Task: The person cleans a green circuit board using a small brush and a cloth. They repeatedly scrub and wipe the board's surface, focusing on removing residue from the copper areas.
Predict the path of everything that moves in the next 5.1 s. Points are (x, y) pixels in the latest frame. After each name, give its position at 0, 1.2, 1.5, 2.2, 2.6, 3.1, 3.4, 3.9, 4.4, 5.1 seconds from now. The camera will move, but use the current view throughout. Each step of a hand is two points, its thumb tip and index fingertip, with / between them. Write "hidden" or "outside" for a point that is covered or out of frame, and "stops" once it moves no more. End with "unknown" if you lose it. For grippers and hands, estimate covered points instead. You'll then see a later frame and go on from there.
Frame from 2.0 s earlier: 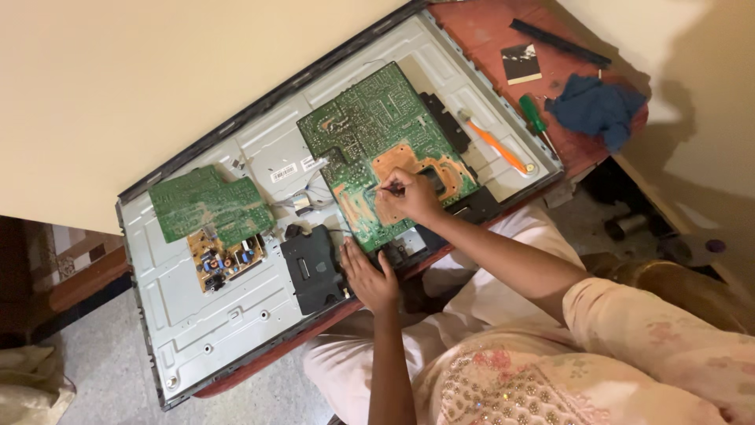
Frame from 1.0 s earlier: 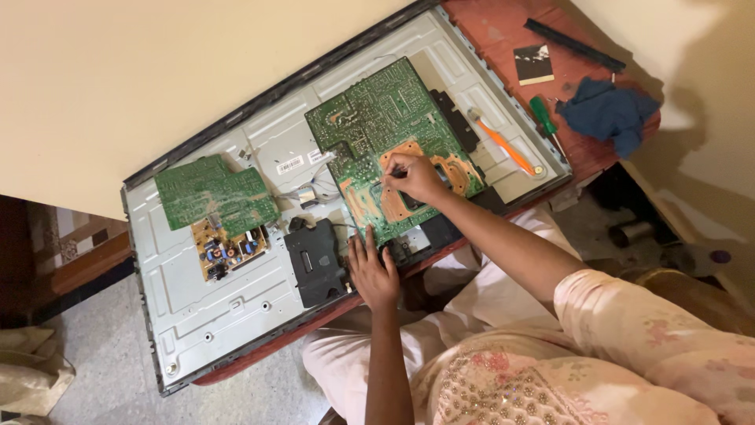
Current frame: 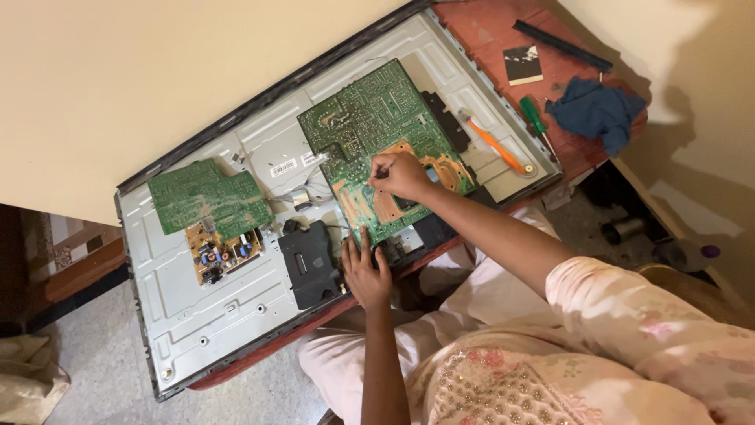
orange toothbrush: (492, 142) (492, 142) (492, 142) (492, 143) (378, 203) (405, 186) (411, 189) (399, 218) (393, 231) (409, 192)
left hand: (377, 247)/(363, 226) (378, 248)/(364, 226) (380, 249)/(365, 227) (378, 249)/(363, 227) (376, 247)/(360, 225) (379, 248)/(353, 230) (379, 249)/(338, 238) stops
right hand: (371, 183)/(378, 179) (380, 171)/(389, 167) (372, 162)/(385, 161) (505, 155)/(503, 144) (396, 215)/(387, 203) (405, 199)/(400, 194) (421, 198)/(415, 197) (415, 227)/(394, 216) (414, 242)/(393, 228) (427, 210)/(410, 191)

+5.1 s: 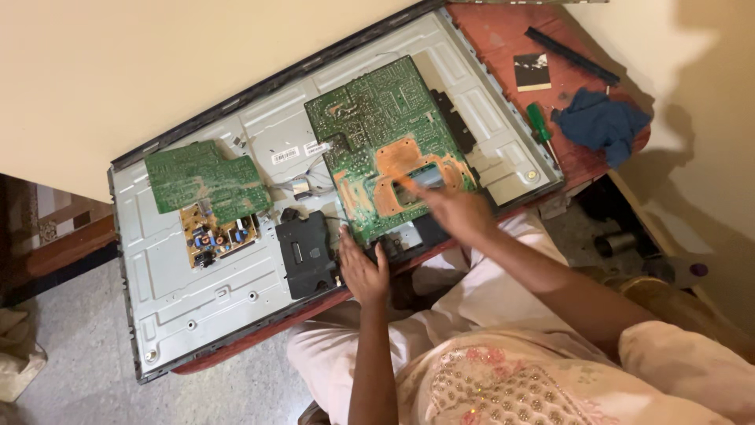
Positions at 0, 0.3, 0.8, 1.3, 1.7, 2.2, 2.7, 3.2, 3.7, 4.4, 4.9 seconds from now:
orange toothbrush: (413, 187) (380, 238) (497, 145) (489, 154) stops
small thin-handled brush: hidden hidden hidden hidden (392, 195) (392, 191) (389, 192) (383, 193) (383, 189) (390, 236) (360, 256)
left hand: (377, 244)/(341, 229) (379, 243)/(342, 229) (378, 243)/(345, 227) (373, 235)/(346, 225) (372, 234)/(357, 227) (383, 236)/(348, 220) (380, 238)/(351, 223) (378, 240)/(351, 227) (378, 240)/(351, 226) (389, 250)/(352, 232) (367, 234)/(366, 225)
right hand: (429, 206)/(413, 187) (411, 241)/(392, 232) (501, 161)/(500, 145) (425, 186)/(414, 172) (395, 200)/(380, 196) (398, 200)/(381, 195) (388, 201)/(381, 198) (389, 207)/(378, 202) (389, 200)/(376, 196) (393, 238)/(393, 231) (408, 208)/(405, 194)

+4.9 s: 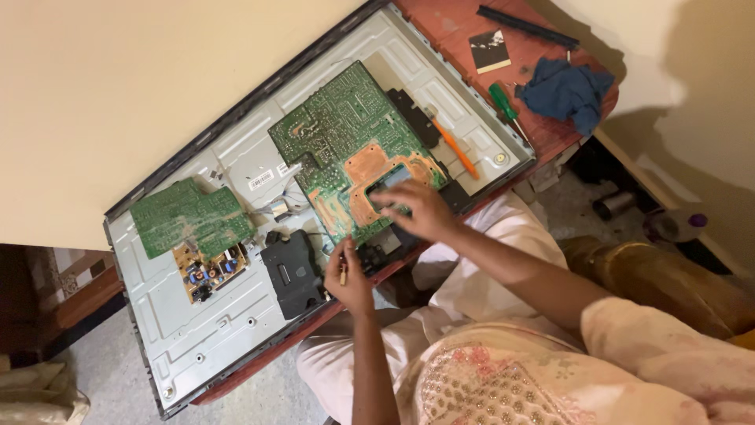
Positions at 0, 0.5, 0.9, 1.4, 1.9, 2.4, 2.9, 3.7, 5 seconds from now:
small thin-handled brush: (344, 267) (352, 249) (354, 237) (351, 233) (346, 229) (333, 224) (332, 222) (340, 241) (326, 272)
left hand: (348, 244)/(347, 236) (355, 235)/(346, 227) (354, 230)/(346, 220) (349, 223)/(343, 214) (347, 220)/(342, 213) (338, 214)/(333, 209) (336, 213)/(331, 209) (344, 230)/(336, 224) (311, 259)/(335, 261)
right hand: (382, 214)/(377, 201) (387, 203)/(375, 184) (388, 201)/(378, 184) (387, 202)/(378, 186) (388, 201)/(380, 187) (388, 202)/(380, 189) (387, 202)/(380, 190) (387, 204)/(379, 193) (413, 176)/(407, 162)

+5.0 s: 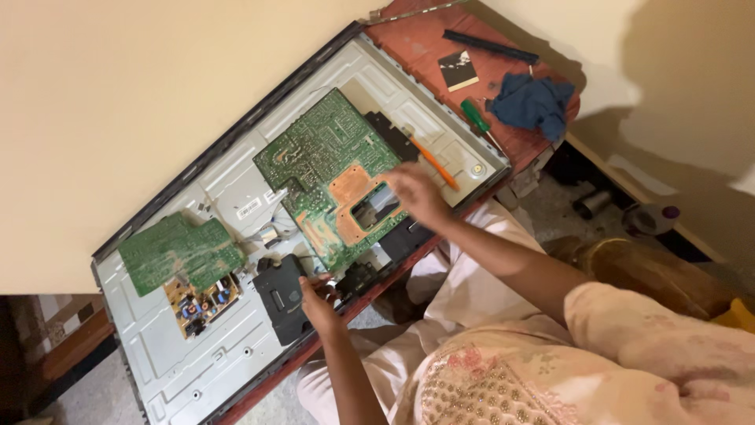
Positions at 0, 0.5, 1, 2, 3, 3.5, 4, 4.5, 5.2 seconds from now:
orange toothbrush: (432, 159) (439, 154) (339, 246) (320, 256) (391, 177) (426, 141) (424, 153) (428, 158) (428, 158)
small thin-handled brush: (316, 292) (335, 293) (344, 288) (343, 286) (342, 290) (338, 297) (331, 294) (320, 263) (321, 259)
left hand: (300, 280)/(325, 280) (314, 285)/(338, 280) (331, 282)/(351, 278) (331, 283)/(349, 277) (328, 287)/(346, 276) (320, 291)/(339, 280) (307, 287)/(336, 283) (324, 251)/(330, 251) (330, 246)/(318, 241)
right hand: (393, 188)/(385, 176) (440, 163)/(433, 142) (365, 247)/(330, 243) (343, 256)/(320, 253) (404, 188)/(403, 185) (437, 161)/(425, 138) (435, 167)/(428, 139) (366, 231)/(355, 215) (367, 228)/(357, 215)

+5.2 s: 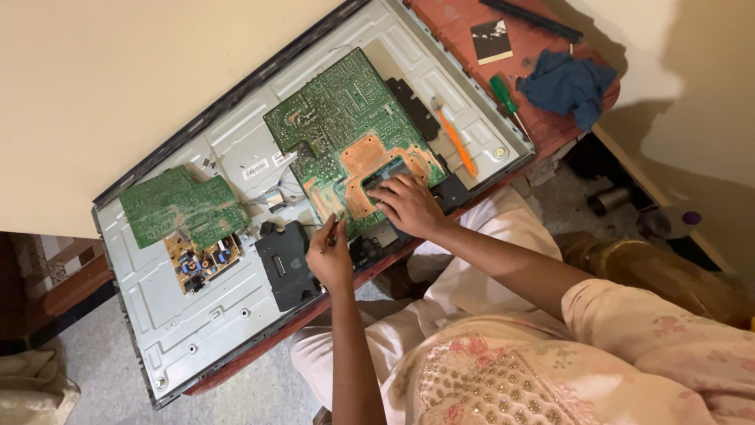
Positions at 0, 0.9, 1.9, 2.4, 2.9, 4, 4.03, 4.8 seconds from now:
small thin-handled brush: (332, 234) (342, 243) (348, 241) (347, 241) (348, 255) (393, 199) (395, 197) (371, 201)
left hand: (342, 222)/(331, 215) (348, 230)/(345, 226) (351, 230)/(347, 226) (351, 230)/(348, 226) (353, 241)/(348, 235) (355, 241)/(322, 237) (349, 242)/(321, 238) (351, 241)/(327, 230)
right hand: (381, 207)/(372, 193) (381, 207)/(379, 199) (379, 206)/(381, 200) (378, 208)/(380, 202) (376, 207)/(373, 193) (391, 186)/(387, 162) (390, 186)/(383, 166) (372, 206)/(358, 205)

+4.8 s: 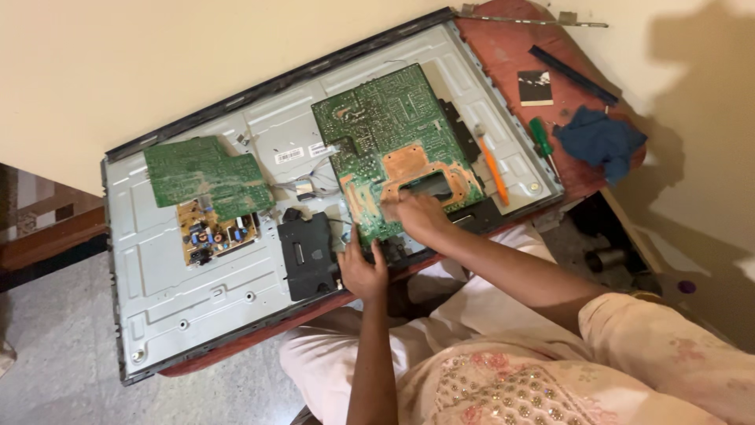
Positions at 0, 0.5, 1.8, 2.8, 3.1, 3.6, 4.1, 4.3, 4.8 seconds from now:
small thin-handled brush: (399, 205) (405, 206) (398, 187) (403, 185) (404, 190) (420, 191) (425, 206) (408, 222) (376, 242)
left hand: (373, 239)/(352, 223) (380, 242)/(357, 225) (377, 245)/(354, 228) (379, 244)/(357, 227) (377, 242)/(353, 226) (379, 245)/(356, 226) (364, 241)/(351, 227) (369, 251)/(358, 235) (383, 249)/(376, 244)
right hand: (399, 210)/(384, 207) (409, 217)/(388, 208) (407, 192)/(387, 185) (423, 190)/(398, 189) (414, 196)/(388, 186) (427, 189)/(416, 185) (422, 210)/(411, 201) (400, 227)/(394, 220) (391, 250)/(381, 238)

